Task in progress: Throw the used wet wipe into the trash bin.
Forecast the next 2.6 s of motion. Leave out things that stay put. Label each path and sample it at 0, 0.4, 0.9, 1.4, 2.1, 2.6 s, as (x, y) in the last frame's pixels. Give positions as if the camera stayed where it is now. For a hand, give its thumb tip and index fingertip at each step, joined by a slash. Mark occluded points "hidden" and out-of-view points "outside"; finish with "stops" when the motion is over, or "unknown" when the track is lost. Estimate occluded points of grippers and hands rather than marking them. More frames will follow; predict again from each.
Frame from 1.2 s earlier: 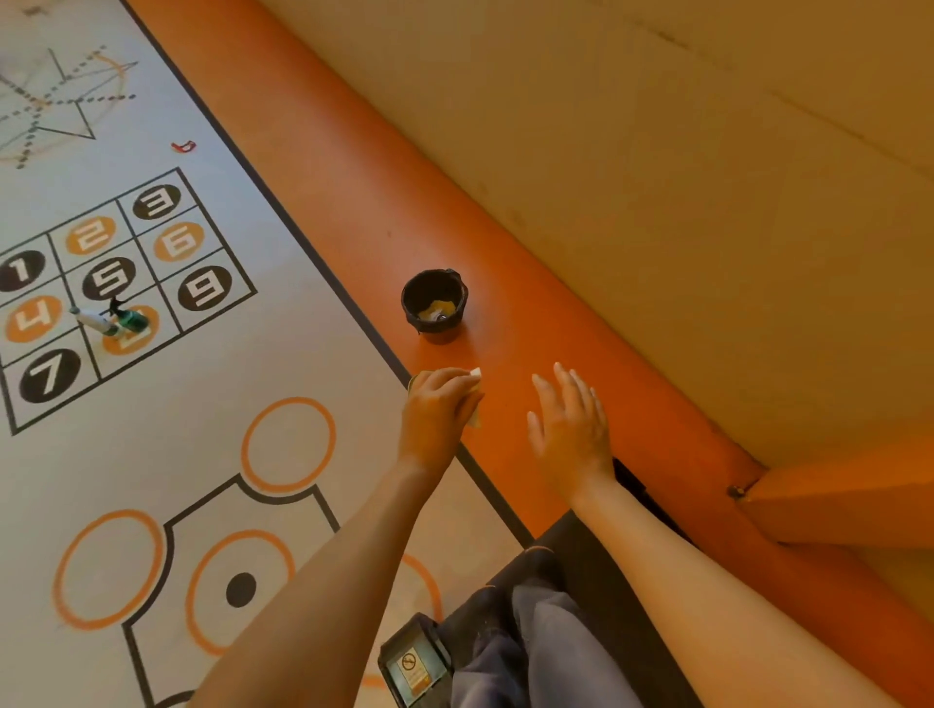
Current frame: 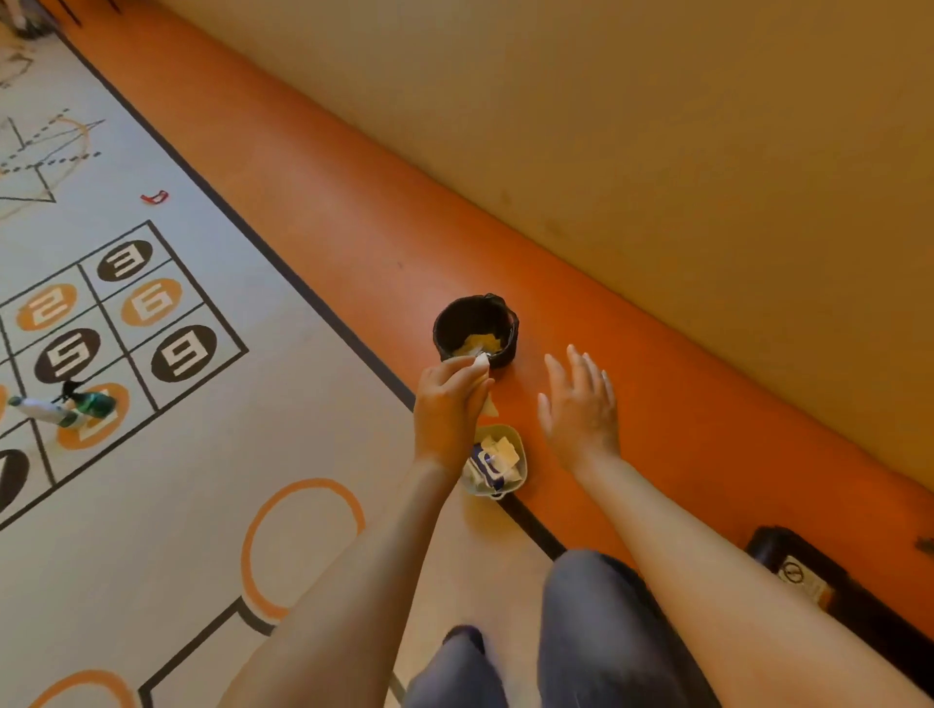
white used wet wipe: (482, 362) (385, 330) (349, 225) (390, 174) (449, 258) (456, 297)
left hand: (486, 385)/(488, 372) (393, 344)/(392, 333) (348, 241)/(348, 231) (380, 186)/(386, 179) (440, 260)/(447, 262) (454, 305)/(471, 292)
right hand: (543, 392)/(552, 352) (455, 372)/(467, 336) (388, 257)/(406, 233) (394, 221)/(416, 207) (443, 296)/(461, 289) (460, 324)/(477, 316)

